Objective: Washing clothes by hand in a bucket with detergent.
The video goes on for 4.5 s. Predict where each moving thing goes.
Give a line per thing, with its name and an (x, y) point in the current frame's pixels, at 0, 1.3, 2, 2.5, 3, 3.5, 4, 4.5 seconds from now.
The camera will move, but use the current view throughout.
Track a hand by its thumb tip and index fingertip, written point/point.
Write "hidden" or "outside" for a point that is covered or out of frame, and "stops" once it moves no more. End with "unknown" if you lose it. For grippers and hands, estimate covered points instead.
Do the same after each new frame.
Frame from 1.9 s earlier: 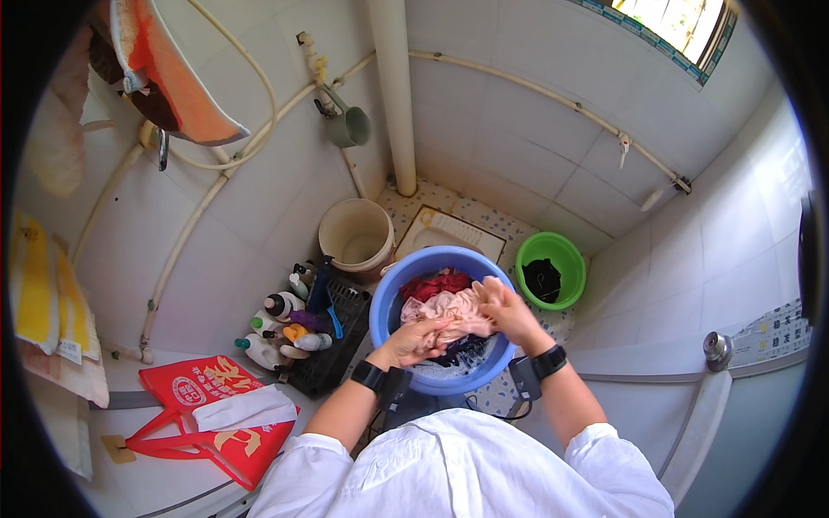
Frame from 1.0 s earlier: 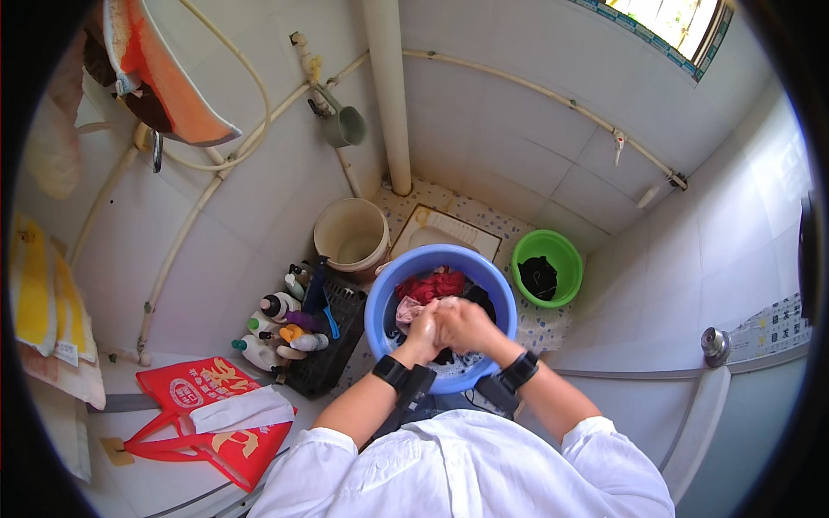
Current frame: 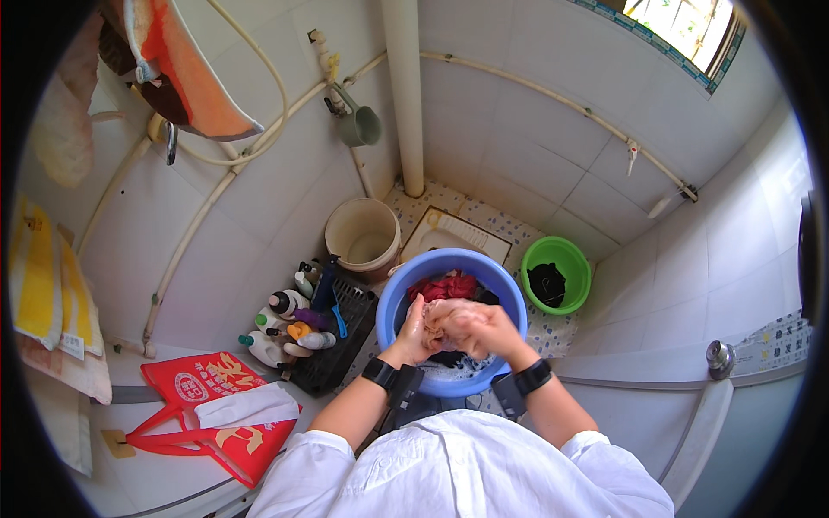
pink and red shirt: (444, 315) (448, 323) (439, 318) (446, 335) (442, 321) (441, 325) (439, 313) (448, 315)
left hand: (424, 292)/(448, 309) (369, 291)/(386, 289) (450, 323)/(464, 324) (443, 360)/(451, 352) (446, 315)/(454, 319) (449, 324)/(452, 332) (442, 335)/(445, 317) (453, 316)/(457, 311)
right hand: (461, 316)/(453, 318) (524, 363)/(528, 351) (452, 314)/(463, 313) (464, 327)/(452, 309) (448, 312)/(454, 307) (451, 314)/(443, 322) (433, 342)/(435, 338) (463, 320)/(457, 318)

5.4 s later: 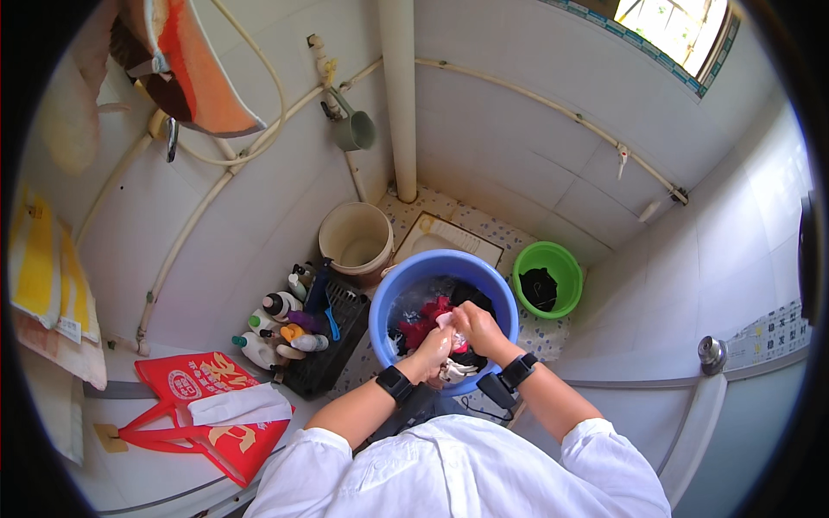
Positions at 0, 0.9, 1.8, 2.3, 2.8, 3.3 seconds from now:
pink and red shirt: (440, 329) (455, 338) (469, 347) (468, 347) (447, 337) (462, 339)
left hand: (454, 316)/(465, 325) (434, 359)/(426, 358) (458, 313)/(444, 314) (450, 312)/(451, 318) (453, 303)/(473, 320) (465, 314)/(459, 305)
right hand: (456, 309)/(460, 314) (491, 348)/(490, 339) (516, 329)/(496, 322) (518, 321)/(508, 322) (451, 316)/(462, 327) (494, 310)/(496, 320)

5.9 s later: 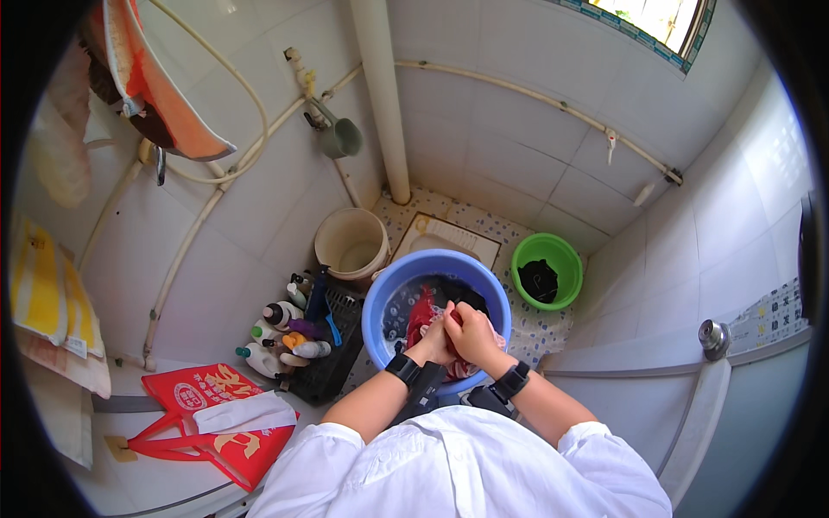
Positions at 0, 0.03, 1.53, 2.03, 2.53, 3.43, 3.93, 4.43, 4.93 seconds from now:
pink and red shirt: (443, 332) (444, 334) (462, 334) (452, 341) (465, 329) (458, 335) (457, 334) (463, 319) (444, 328)
left hand: (450, 298)/(476, 312) (452, 301)/(475, 311) (467, 295)/(481, 304) (469, 312)/(461, 298) (433, 317)/(447, 315) (468, 307)/(460, 315) (444, 335)/(444, 315) (422, 300)/(435, 300) (443, 294)/(458, 308)
right hand: (450, 306)/(456, 310) (453, 303)/(460, 308) (472, 295)/(479, 294) (458, 322)/(458, 308) (514, 274)/(501, 277) (471, 310)/(472, 289) (482, 316)/(478, 313) (505, 281)/(487, 281) (448, 298)/(457, 300)

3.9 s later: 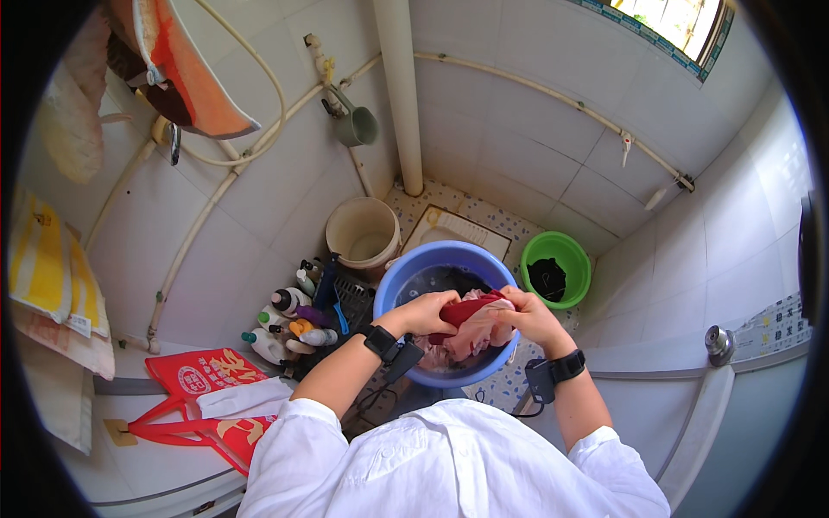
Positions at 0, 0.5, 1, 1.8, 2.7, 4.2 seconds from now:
left hand: (455, 327)/(456, 308) (435, 291)/(447, 292) (455, 286)/(469, 301) (429, 312)/(426, 308) (444, 292)/(454, 305) (447, 289)/(460, 298)
right hand: (495, 309)/(491, 306) (518, 276)/(500, 275) (461, 291)/(469, 293) (507, 298)/(494, 288) (455, 300)/(461, 299) (453, 295)/(461, 282)

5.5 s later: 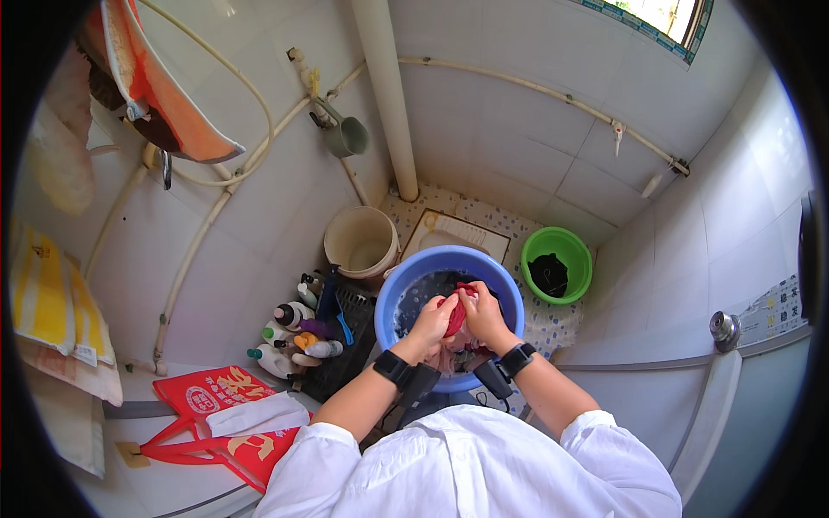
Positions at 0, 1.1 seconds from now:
left hand: (451, 292)/(458, 301) (414, 303)/(414, 273)
right hand: (462, 295)/(466, 287) (472, 321)/(465, 316)

